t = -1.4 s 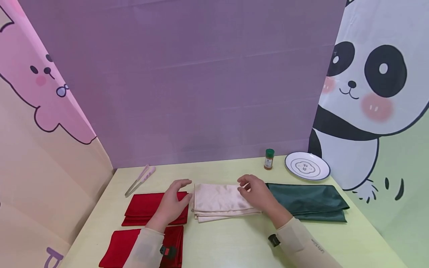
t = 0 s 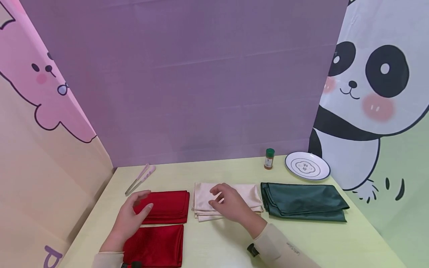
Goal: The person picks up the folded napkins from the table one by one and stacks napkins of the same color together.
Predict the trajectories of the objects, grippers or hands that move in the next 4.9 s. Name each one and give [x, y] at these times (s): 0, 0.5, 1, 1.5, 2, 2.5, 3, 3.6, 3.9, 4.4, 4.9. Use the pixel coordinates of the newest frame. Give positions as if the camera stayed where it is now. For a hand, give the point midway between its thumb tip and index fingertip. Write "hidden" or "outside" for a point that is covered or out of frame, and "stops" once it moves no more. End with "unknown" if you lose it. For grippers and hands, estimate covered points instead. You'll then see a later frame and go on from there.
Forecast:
left hand: [162, 196] [149, 200] [139, 206] [138, 213] [139, 217] [138, 220] [136, 225] [136, 229] [137, 223] [136, 219] [137, 218]
right hand: [218, 196] [210, 200] [205, 204] [199, 209] [194, 216] [192, 219] [193, 219] [193, 220] [191, 222] stops

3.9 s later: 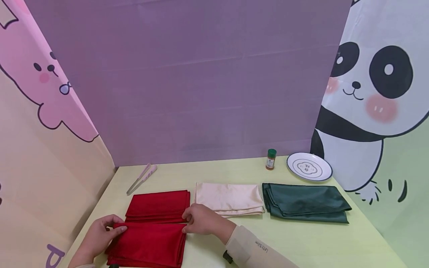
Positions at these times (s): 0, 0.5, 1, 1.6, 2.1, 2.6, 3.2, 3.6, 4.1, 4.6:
folded red satin napkin: [147, 244] [148, 239] [149, 239] [151, 233] [151, 231] [151, 222] [152, 210] [153, 205] stops
left hand: [138, 223] [137, 218] [138, 218] [137, 216] [137, 214] [135, 205] [137, 192] [136, 188] [136, 186] [138, 184]
right hand: [193, 222] [190, 224] [192, 224] [192, 216] [192, 210] [193, 202] [193, 191] [193, 187] stops

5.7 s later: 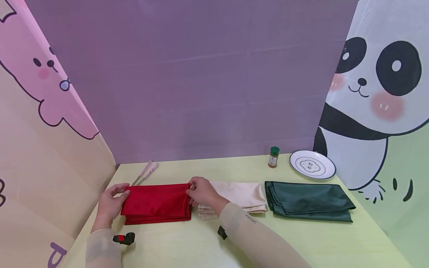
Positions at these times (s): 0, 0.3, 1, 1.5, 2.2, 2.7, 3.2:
left hand: [141, 185] [142, 187] [144, 192] [145, 193] [146, 193] [144, 187] [149, 178]
right hand: [196, 188] [198, 189] [198, 188] [197, 190] [197, 190] [200, 189] [217, 182]

